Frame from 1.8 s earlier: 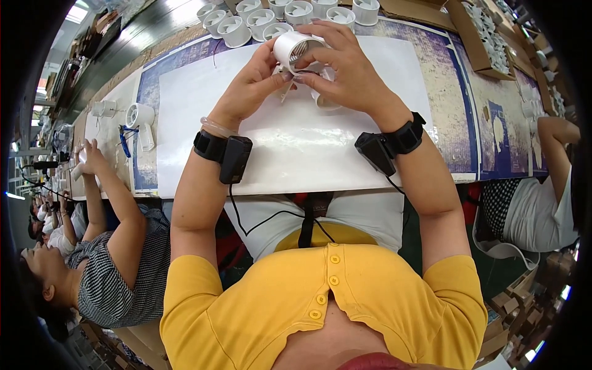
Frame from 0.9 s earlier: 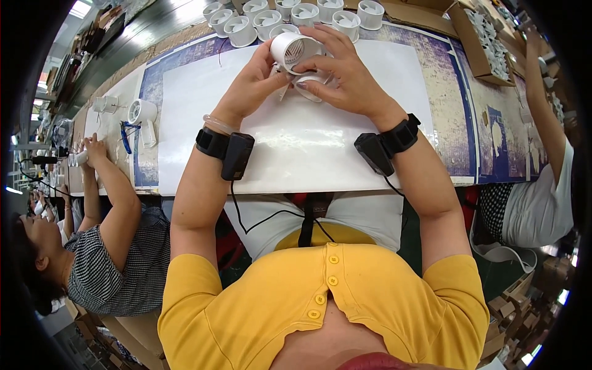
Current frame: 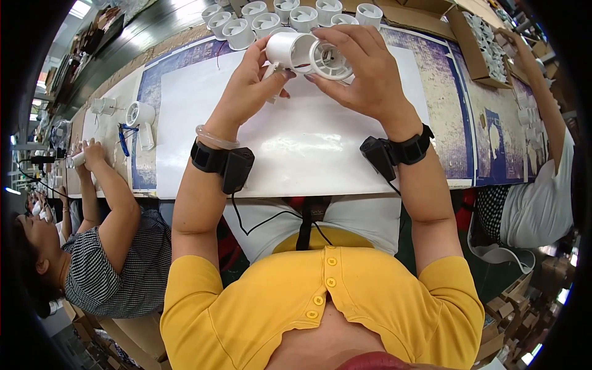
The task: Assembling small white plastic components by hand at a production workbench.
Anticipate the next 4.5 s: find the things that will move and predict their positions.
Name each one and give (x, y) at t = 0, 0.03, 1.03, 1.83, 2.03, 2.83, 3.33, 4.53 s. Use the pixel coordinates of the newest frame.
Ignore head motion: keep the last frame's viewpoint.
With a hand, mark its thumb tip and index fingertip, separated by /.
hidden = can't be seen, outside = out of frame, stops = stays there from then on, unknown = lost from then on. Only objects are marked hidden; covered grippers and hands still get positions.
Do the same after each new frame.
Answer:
white fan housing with grille and handle: (290, 52) (290, 54) (309, 74) (312, 79) (313, 78) (314, 80) (315, 80) (309, 86)
white fan motor insert with wires: (330, 59) (331, 60) (325, 52) (317, 55) (317, 54) (316, 61) (315, 60) (316, 67)
left hand: (287, 72)/(278, 39) (288, 73)/(280, 41) (294, 83)/(290, 71) (296, 84)/(292, 76) (298, 83)/(294, 77) (296, 87)/(295, 82) (297, 84)/(294, 81) (276, 49)/(296, 47)
right hand: (322, 72)/(321, 35) (323, 72)/(320, 34) (315, 68)/(308, 40) (320, 68)/(305, 42) (320, 67)/(305, 41) (319, 72)/(302, 47) (316, 71)/(302, 46) (321, 95)/(300, 54)

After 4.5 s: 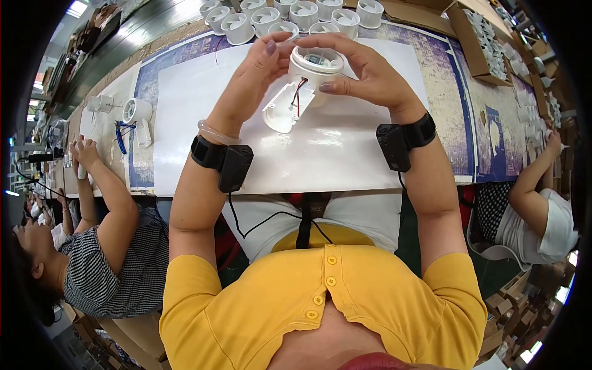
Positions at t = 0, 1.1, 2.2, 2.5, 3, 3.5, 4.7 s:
white fan housing with grille and handle: (309, 81) (306, 87) (279, 57) (280, 54) (281, 66) (288, 74) (291, 70)
white fan motor insert with wires: (317, 61) hidden (282, 43) (284, 42) (279, 46) (289, 51) (288, 49)
left hand: (275, 44)/(295, 42) (292, 52)/(316, 61) (302, 58)/(270, 27) (304, 59)/(273, 25) (290, 50)/(275, 36) (272, 38)/(288, 43) (285, 42)/(281, 41)
right hand: (321, 90)/(300, 49) (306, 55)/(284, 52) (297, 72)/(300, 65) (294, 71)/(297, 64) (308, 69)/(303, 66) (310, 72)/(301, 69) (307, 67)/(307, 65)

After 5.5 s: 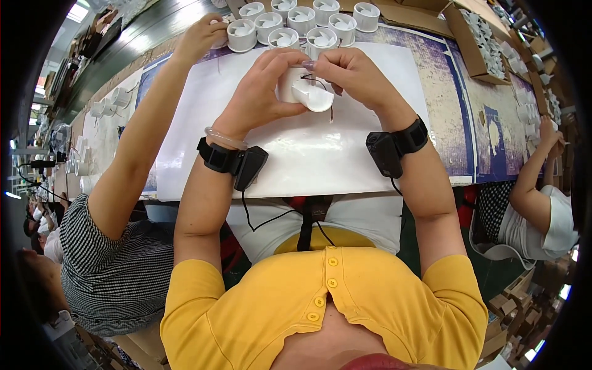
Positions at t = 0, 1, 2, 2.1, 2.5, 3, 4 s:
white fan housing with grille and handle: (301, 88) (299, 84) (292, 77) (292, 74) (315, 85) (309, 81) (313, 89)
left hand: (305, 104)/(307, 59) (304, 101)/(308, 65) (306, 99)/(294, 49) (305, 96)/(293, 40) (329, 107)/(292, 32) (327, 106)/(280, 35) (335, 107)/(285, 42)
right hand: (309, 68)/(319, 83) (316, 50)/(317, 67) (340, 39)/(320, 45) (339, 37)/(318, 38) (318, 47)/(296, 39) (315, 55)/(298, 58) (309, 61)/(296, 65)

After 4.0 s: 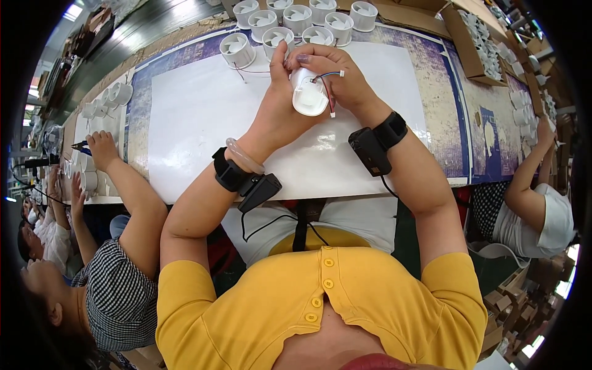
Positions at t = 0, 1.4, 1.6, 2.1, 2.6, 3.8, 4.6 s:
white fan housing with grille and handle: (309, 91) (309, 87) (308, 84) (301, 80) (321, 97) (299, 81) (302, 80)
left hand: (331, 109)/(280, 42) (329, 102)/(299, 56) (330, 101)/(300, 54) (318, 97)/(305, 56) (327, 112)/(322, 66) (336, 108)/(286, 54) (342, 110)/(289, 54)
right hand: (305, 62)/(291, 66) (310, 43)/(293, 43) (316, 38)/(293, 41) (326, 53)/(305, 45) (339, 29)/(312, 43) (318, 45)/(300, 48) (338, 43)/(309, 60)

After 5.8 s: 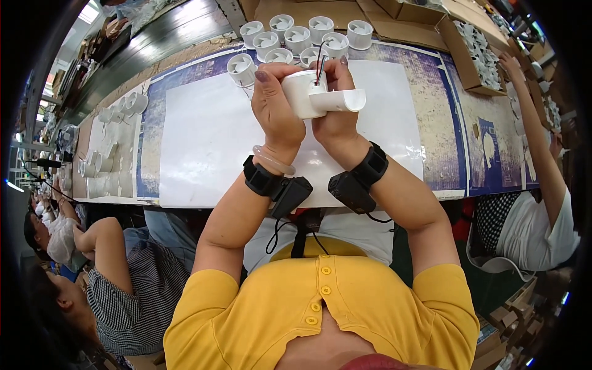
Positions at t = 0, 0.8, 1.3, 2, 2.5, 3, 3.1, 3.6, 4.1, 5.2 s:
white fan housing with grille and handle: (310, 94) (316, 77) (340, 77) (330, 68) (303, 90) (296, 95) (293, 93) (325, 77) (119, 116) hidden
white fan motor insert with wires: hidden hidden hidden hidden hidden hidden hidden (335, 63) (108, 118) hidden
white fan housing with grille and handle: hidden hidden hidden hidden (156, 115) (156, 115) (156, 115) (156, 115) (156, 115) (197, 102)
left hand: (260, 73)/(296, 74) (323, 96)/(301, 53) (332, 102)/(315, 61) (327, 93)/(295, 44) (319, 89)/(287, 54) (324, 90)/(295, 63) (329, 89)/(299, 60) (319, 105)/(302, 76) (126, 137)/(117, 134) (203, 130)/(184, 109)
right hand: (344, 63)/(318, 67) (381, 49)/(352, 37) (375, 45)/(344, 44) (348, 48)/(338, 37) (331, 60)/(311, 58) (325, 61)/(312, 58) (323, 61)/(309, 55) (327, 62)/(328, 42) (317, 91)/(307, 58) (304, 81)/(286, 76)

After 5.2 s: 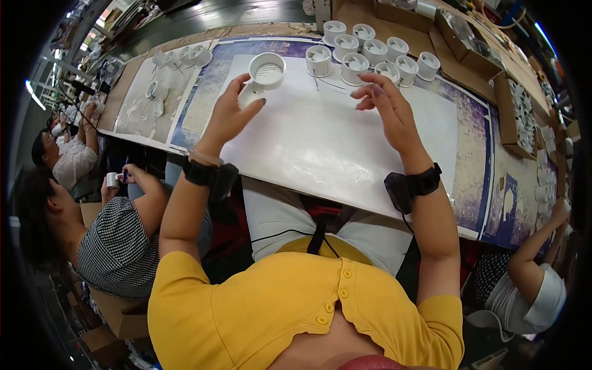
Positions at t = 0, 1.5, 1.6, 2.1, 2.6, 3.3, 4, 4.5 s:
white fan housing with grille and handle: (265, 73) (345, 88) (346, 90) (350, 85) (351, 111) (347, 57) (346, 61) (353, 67)
white fan motor insert with wires: (387, 73) (387, 73) (387, 73) (387, 73) (387, 73) (376, 85) (428, 68) (418, 75)
left hand: (262, 102)/(248, 76) (343, 112)/(337, 89) (342, 112)/(337, 88) (314, 100)/(339, 73) (311, 113)/(341, 84) (333, 89)/(345, 59) (329, 84)/(347, 59) (334, 86)/(352, 63)
right hand: (377, 88)/(358, 79) (360, 109)/(348, 96) (364, 105)/(351, 93) (428, 90)/(424, 79) (426, 75)/(420, 61) (369, 93)/(383, 64) (409, 71)/(428, 63) (392, 81)/(435, 62)

